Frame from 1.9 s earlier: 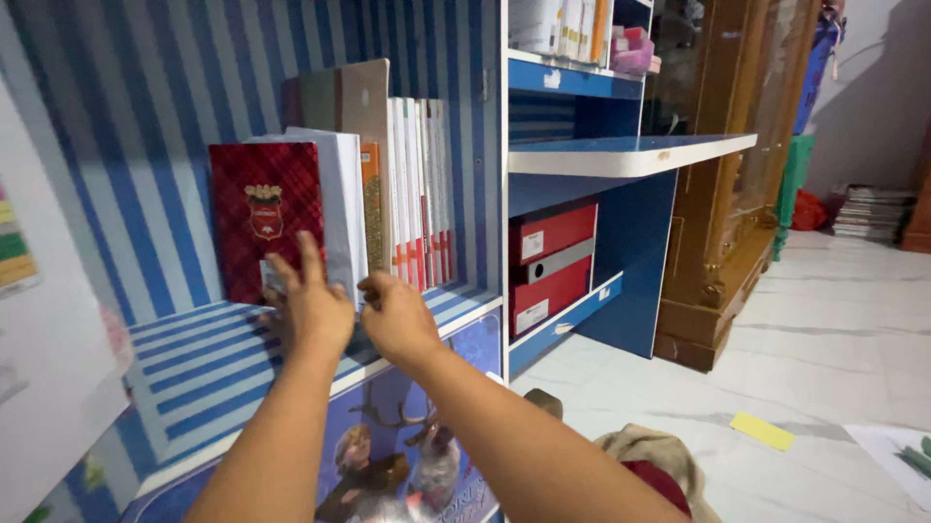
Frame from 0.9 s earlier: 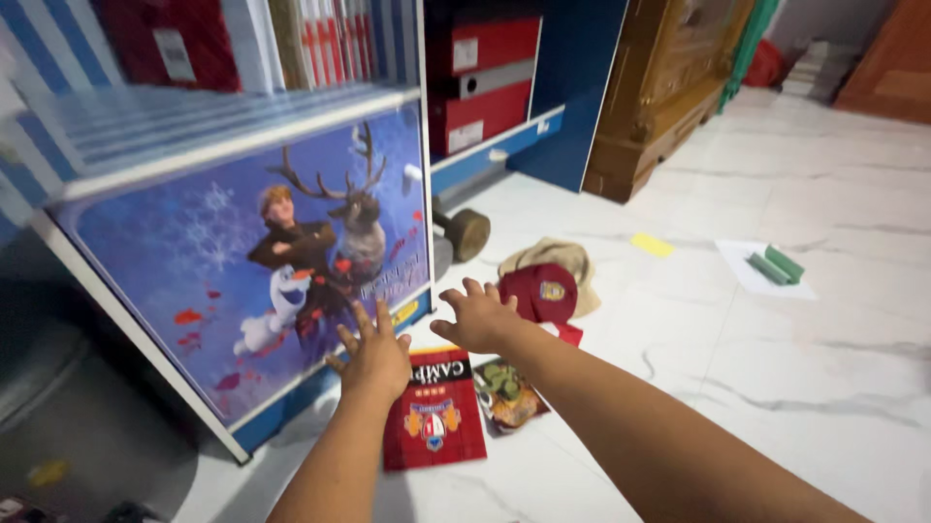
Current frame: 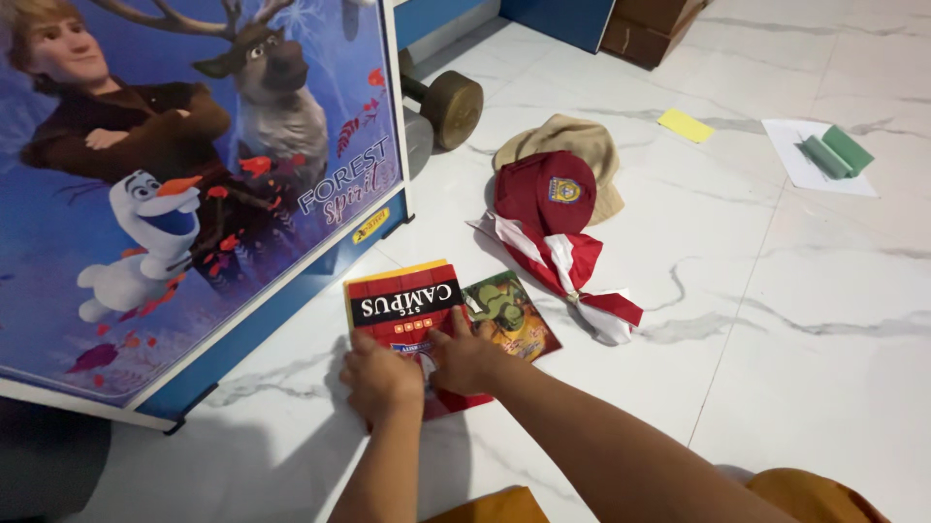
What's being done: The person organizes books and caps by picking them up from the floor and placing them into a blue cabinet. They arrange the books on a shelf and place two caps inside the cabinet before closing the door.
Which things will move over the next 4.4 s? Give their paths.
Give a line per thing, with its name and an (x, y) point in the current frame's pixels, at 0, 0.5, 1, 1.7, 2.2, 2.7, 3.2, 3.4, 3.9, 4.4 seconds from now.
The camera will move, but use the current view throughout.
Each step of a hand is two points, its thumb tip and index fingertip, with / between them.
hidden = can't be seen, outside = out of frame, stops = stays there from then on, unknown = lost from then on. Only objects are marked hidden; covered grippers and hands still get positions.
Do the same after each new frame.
red Campus notebook: (415, 331) (440, 325) (451, 387) (487, 109) hidden hidden hidden hidden hidden hidden
left hand: (397, 355)/(357, 339) (404, 312)/(407, 298) (390, 380)/(389, 371) (377, 213)/(396, 148) unknown
right hand: (436, 384)/(439, 361) (459, 321)/(473, 274) (493, 338)/(499, 309) (409, 182)/(387, 158) unknown

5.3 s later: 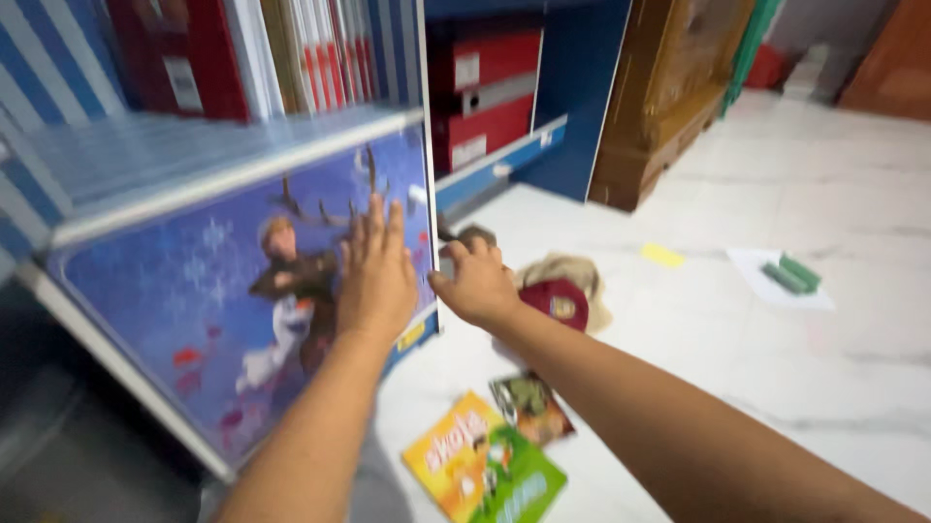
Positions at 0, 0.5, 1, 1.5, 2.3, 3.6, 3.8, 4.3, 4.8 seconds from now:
yellow and green Skola notebook: (483, 465) (495, 499) (499, 488) (504, 374) outside outside outside outside outside
left hand: (407, 254)/(392, 203) (440, 474)/(384, 449) (456, 459)/(447, 471) (452, 333)/(455, 327) (284, 6)/outside (253, 83)/(191, 11) (240, 89)/(192, 25) (239, 94)/(187, 36) (254, 83)/(174, 13)
right hand: (432, 280)/(446, 255) (481, 461)/(496, 417) (486, 499)/(491, 456) (467, 426)/(486, 329) (338, 153)/(323, 96) (242, 101)/(253, 88) (238, 103)/(245, 85) (246, 105)/(258, 85) (279, 88)/(278, 69)

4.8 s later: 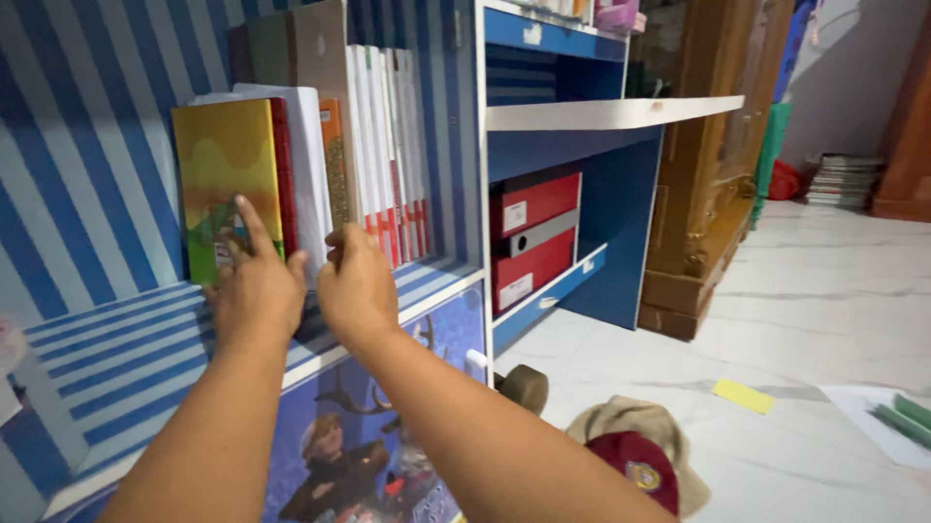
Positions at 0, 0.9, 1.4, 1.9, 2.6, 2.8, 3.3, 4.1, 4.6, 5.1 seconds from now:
small illustrated booklet: outside outside outside outside outside outside (237, 364) (148, 358) (147, 342) (114, 326)
left hand: (305, 258)/(235, 201) (546, 520)/(537, 473) outside outside (559, 483)/(555, 513) (470, 417)/(470, 435) (169, 241)/(161, 269) (286, 320)/(230, 298) (247, 309)/(222, 271) (231, 310)/(203, 313)
right hand: (333, 265)/(333, 246) (586, 511)/(586, 493) outside outside (605, 450)/(603, 467) (566, 395)/(561, 422) (349, 308)/(361, 285) (301, 352)/(308, 341) (248, 345)/(270, 333) (249, 343)/(266, 338)

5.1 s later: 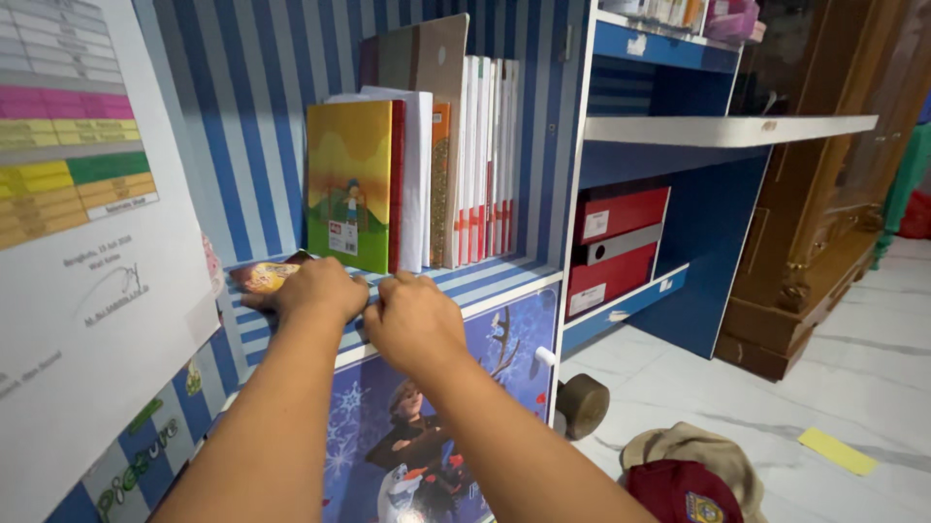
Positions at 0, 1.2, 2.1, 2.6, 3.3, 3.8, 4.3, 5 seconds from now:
small illustrated booklet: (284, 279) (330, 285) (330, 285) (330, 285) (330, 285) (330, 285) (330, 285) hidden
red and white neckerchief: outside outside outside outside (726, 372) (249, 173) (284, 260) (269, 273)
left hand: (355, 280)/(332, 280) (586, 419)/(577, 401) outside outside (560, 391)/(631, 332) (304, 263)/(274, 194) (304, 253)/(248, 256) (347, 271)/(319, 247)
right hand: (375, 306)/(386, 305) (660, 469)/(660, 445) outside outside (667, 389)/(646, 365) (472, 368)/(446, 308) (392, 378)/(379, 316) (394, 377)/(371, 322)

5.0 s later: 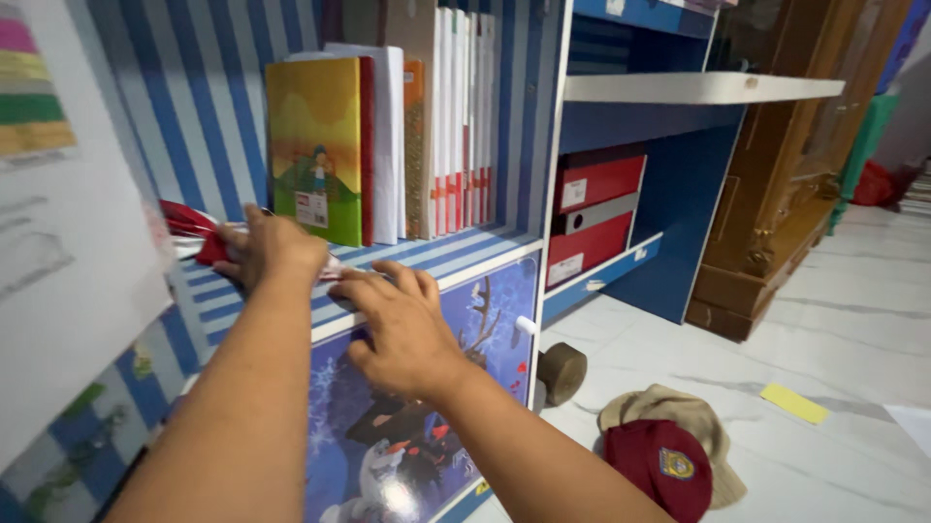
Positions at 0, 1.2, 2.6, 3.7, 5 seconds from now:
red and white neckerchief: (225, 244) hidden (282, 239) stops
maroon school cap: (659, 465) (659, 465) outside (692, 399) (542, 277)
left hand: (312, 241)/(280, 216) (643, 434)/(631, 412) outside (580, 380)/(570, 364) (384, 244)/(383, 260)
right hand: (363, 348)/(336, 291) (686, 446)/(686, 435) outside (807, 437)/(740, 395) (667, 237)/(634, 220)

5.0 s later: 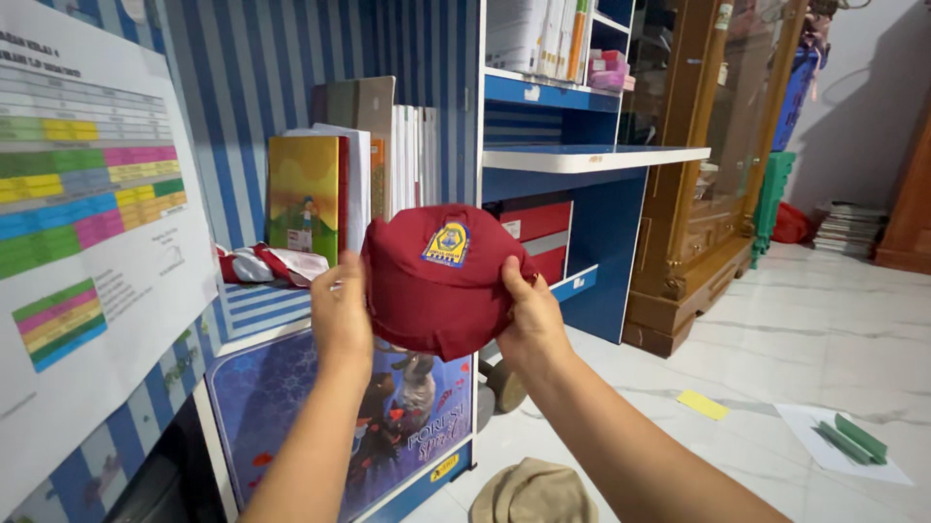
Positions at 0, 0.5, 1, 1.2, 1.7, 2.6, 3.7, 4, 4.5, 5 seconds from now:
maroon school cap: (444, 280) (429, 274) (305, 246) (287, 221) (257, 224) (236, 256) hidden hidden hidden (339, 283)
beige bucket hat: (532, 494) (532, 494) (532, 494) (532, 494) (532, 494) (532, 494) outside (573, 504) (559, 408) (520, 372)
left hand: (348, 261)/(349, 273) (345, 287)/(351, 279) (273, 281)/(251, 279) (279, 260)/(241, 256) (247, 252)/(224, 276) (276, 248)/(221, 234) outside (546, 505)/(544, 510) (525, 429)/(490, 417) (469, 384)/(486, 356)
right hand: (512, 256)/(502, 247) (508, 245)/(492, 240) (328, 280)/(333, 284) (323, 265)/(335, 253) (303, 225)/(304, 208) (366, 281)/(351, 265) outside outside/(560, 522) (623, 401)/(594, 392) (608, 391)/(583, 386)

